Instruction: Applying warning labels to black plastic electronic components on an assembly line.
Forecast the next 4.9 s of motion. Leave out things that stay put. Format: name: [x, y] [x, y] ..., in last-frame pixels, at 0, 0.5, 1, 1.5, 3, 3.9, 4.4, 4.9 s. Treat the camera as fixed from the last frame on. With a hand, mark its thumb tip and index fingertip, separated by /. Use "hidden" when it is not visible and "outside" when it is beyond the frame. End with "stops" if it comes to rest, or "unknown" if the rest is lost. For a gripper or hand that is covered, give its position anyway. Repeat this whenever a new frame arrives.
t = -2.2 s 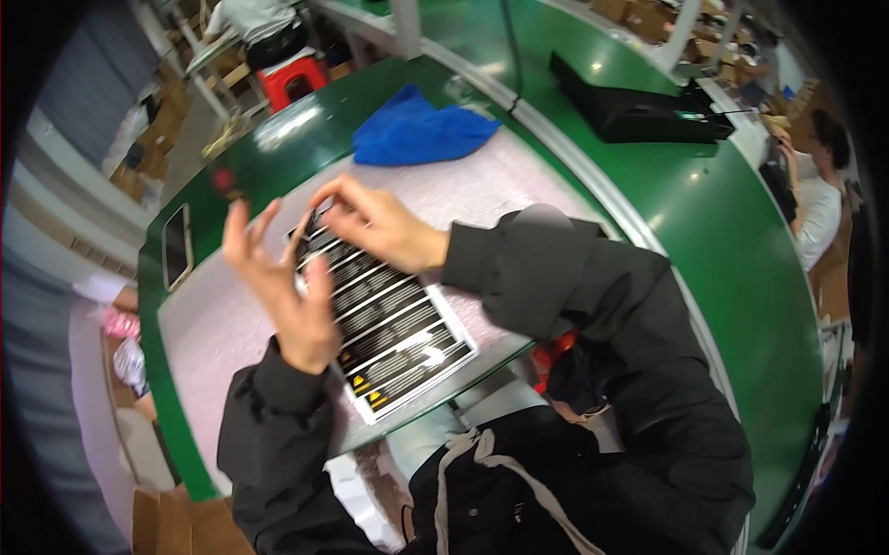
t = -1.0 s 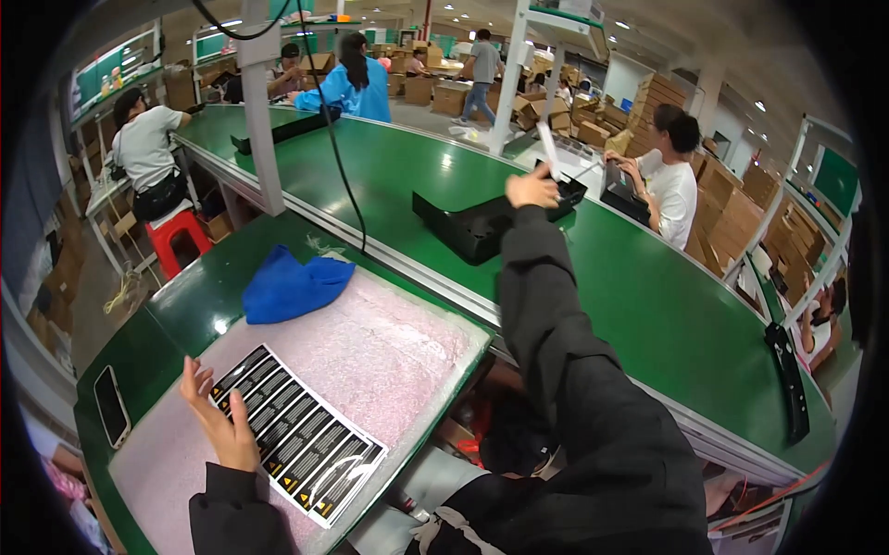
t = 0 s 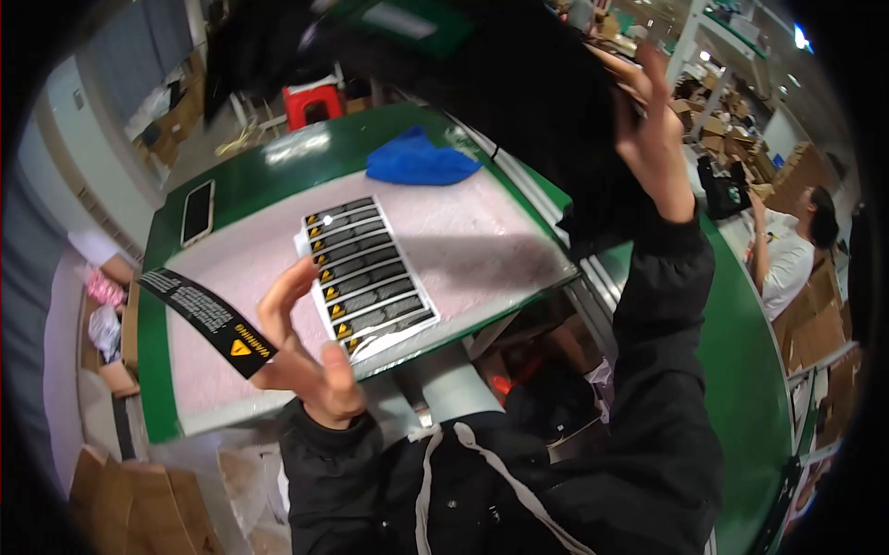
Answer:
black plastic housing: [465, 76] [350, 230] [374, 239] [366, 259] [375, 253] [389, 253] [386, 246] [406, 231]
black warning label: [638, 195] [275, 262] [622, 115] [464, 238] [470, 238] stops
black warning label: [206, 318] [190, 296] [216, 269] [250, 252] [256, 240] [269, 230] [266, 232] [268, 224]
left hand: [329, 339]/[228, 303] [305, 306]/[231, 284] [331, 277]/[257, 256] [369, 289]/[265, 263] [412, 262]/[279, 239] [416, 261]/[281, 239] [408, 265]/[270, 243] [401, 262]/[275, 241]
right hand: [617, 99]/[645, 39] [375, 242]/[303, 223] [635, 198]/[642, 148] [502, 208]/[510, 203] [517, 214]/[511, 191] [513, 220]/[511, 178] [558, 186]/[570, 158] [553, 250]/[528, 201]

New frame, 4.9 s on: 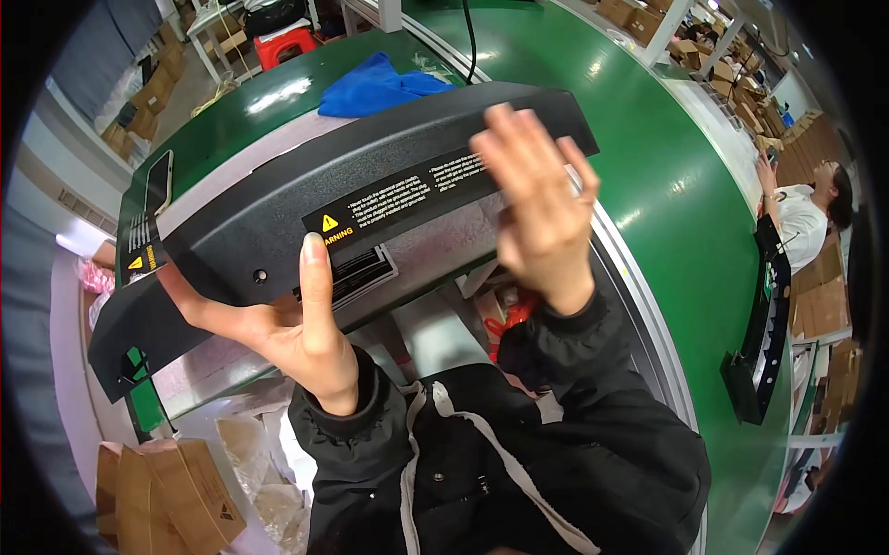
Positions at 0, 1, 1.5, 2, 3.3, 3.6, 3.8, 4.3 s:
black plastic housing: [320, 194] [626, 137] [669, 163] [676, 187] [660, 110] stops
black warning label: [410, 194] [681, 343] hidden hidden hidden hidden hidden hidden
black warning label: [139, 236] [652, 33] [279, 177] [295, 212] [327, 133] [340, 130] [344, 132] [348, 144]
left hand: [308, 241]/[160, 246] [644, 307]/[641, 117] [290, 263]/[285, 190] [260, 258]/[274, 220] [339, 224]/[338, 157] stops
right hand: [534, 198]/[493, 136] [715, 262]/[687, 264] [705, 195]/[704, 219] [690, 165]/[701, 176] [355, 141]/[341, 123] [358, 132]/[341, 118] [357, 128]/[348, 115] [356, 129]/[355, 119]

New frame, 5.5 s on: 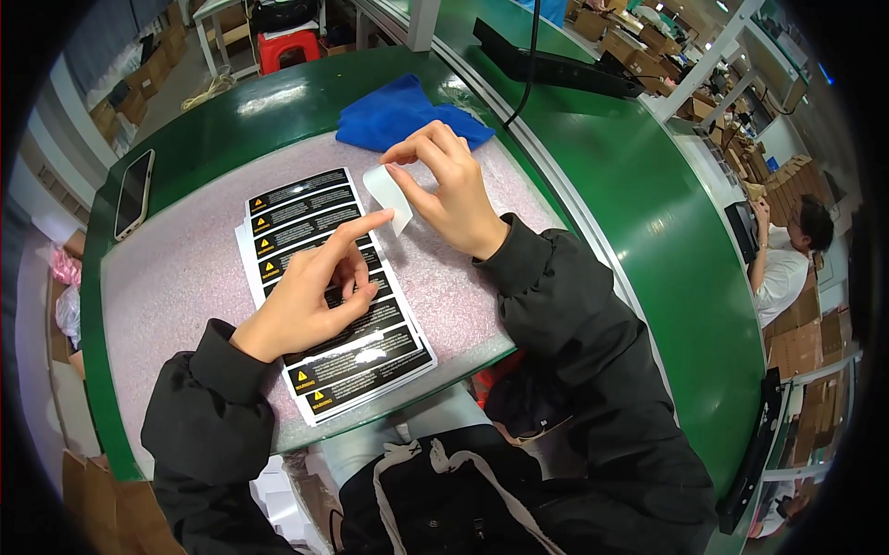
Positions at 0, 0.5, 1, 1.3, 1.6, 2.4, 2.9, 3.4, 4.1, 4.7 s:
black warning label: [388, 196] [388, 199] [387, 199] [388, 200] [385, 196] [368, 178] [368, 179] [368, 178] [403, 193] [537, 110]
left hand: [369, 289]/[391, 214] [368, 289]/[390, 216] [368, 290]/[392, 217] [368, 292]/[388, 215] [367, 289]/[385, 209] [338, 249]/[321, 178] [335, 244]/[319, 180] [335, 243]/[322, 181] [347, 261]/[351, 194] [332, 249]/[309, 170]

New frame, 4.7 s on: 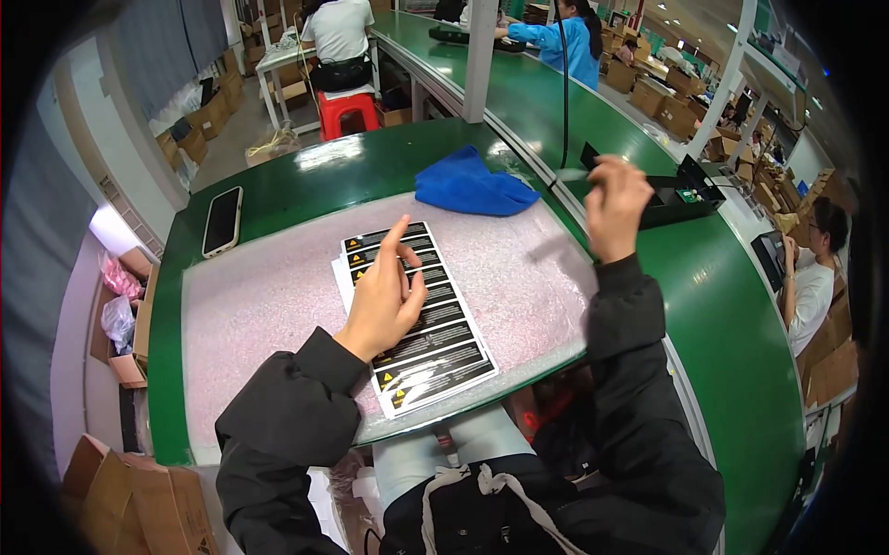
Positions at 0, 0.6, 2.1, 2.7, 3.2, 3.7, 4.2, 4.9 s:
black plastic housing: [664, 197] [655, 209] [438, 297] [495, 395] [473, 389] [473, 389] [490, 394] [499, 397]
black warning label: [571, 175] [707, 203] [452, 269] [620, 336] [571, 369] stops
left hand: [417, 281]/[405, 219] [430, 299]/[436, 239] [431, 367]/[396, 307] [514, 395]/[531, 403] [507, 416]/[522, 433] [507, 392]/[526, 413] [498, 391]/[518, 394] [489, 389]/[506, 374]
right hand: [599, 193]/[602, 177] [681, 206]/[706, 208] [552, 249]/[495, 242] [648, 333]/[657, 308] [594, 349]/[624, 338] [595, 352]/[623, 340] [626, 360]/[628, 339] [628, 352]/[611, 263]

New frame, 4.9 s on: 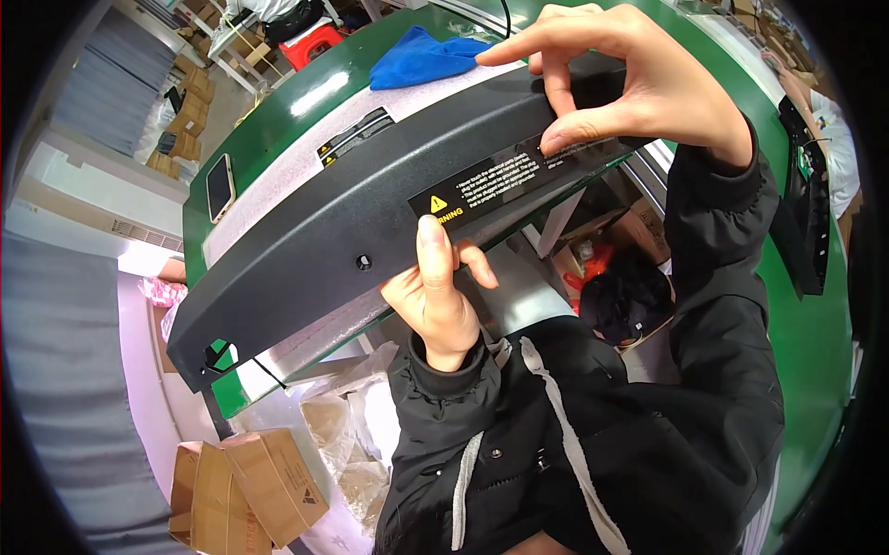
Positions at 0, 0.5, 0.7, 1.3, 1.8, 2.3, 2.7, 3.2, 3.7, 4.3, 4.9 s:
black plastic housing: [372, 211] [375, 208] [377, 208] [379, 209] [381, 207] [390, 204] [394, 191] [405, 194] [607, 146] [740, 109] [718, 95]
black warning label: [500, 180] [500, 180] [500, 181] [503, 181] [505, 180] [513, 181] [508, 163] [648, 183] [748, 396] hidden hidden
sheet of warning labels: [356, 139] [356, 139] [356, 139] [356, 139] [356, 139] [356, 139] [356, 139] [356, 139] [356, 139] [356, 139] [407, 180]
left hand: [426, 225]/[448, 208] [425, 227]/[451, 206] [425, 225]/[447, 203] [427, 226]/[458, 244] [425, 226]/[461, 242] [415, 235]/[450, 214] [402, 206]/[412, 172] [606, 208]/[589, 172] [742, 387]/[747, 363] [375, 158]/[401, 131] [354, 164]/[340, 192]
right hand: [551, 142]/[488, 53] [553, 152]/[509, 91] [560, 154]/[521, 102] [536, 152]/[514, 98] [561, 142]/[553, 83] [516, 237]/[478, 178] [652, 145]/[633, 76] [734, 183]/[717, 138] [786, 217]/[742, 195] [774, 141]/[769, 169] [743, 101]/[749, 123]

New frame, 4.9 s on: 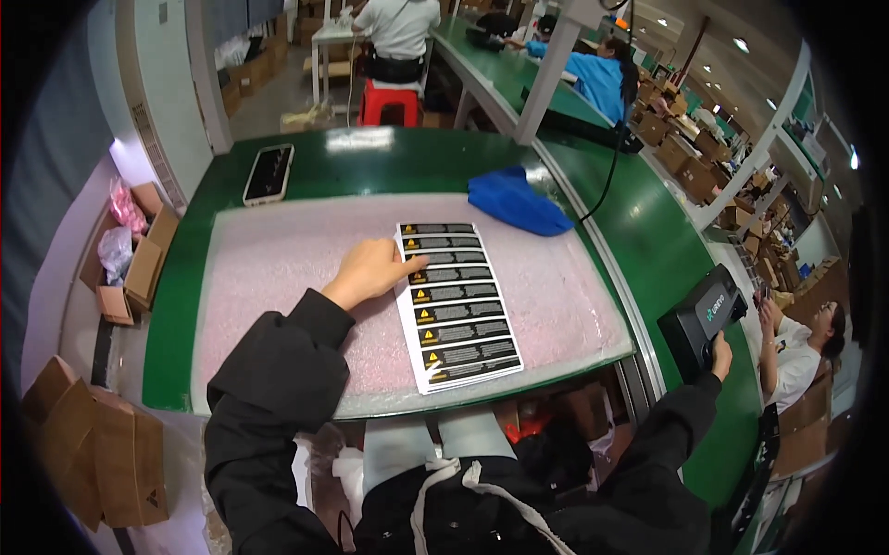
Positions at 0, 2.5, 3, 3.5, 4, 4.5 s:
sheet of warning labels: [456, 298] [443, 277] stops
right hand: [720, 329]/[716, 346] [482, 244]/[482, 244] stops

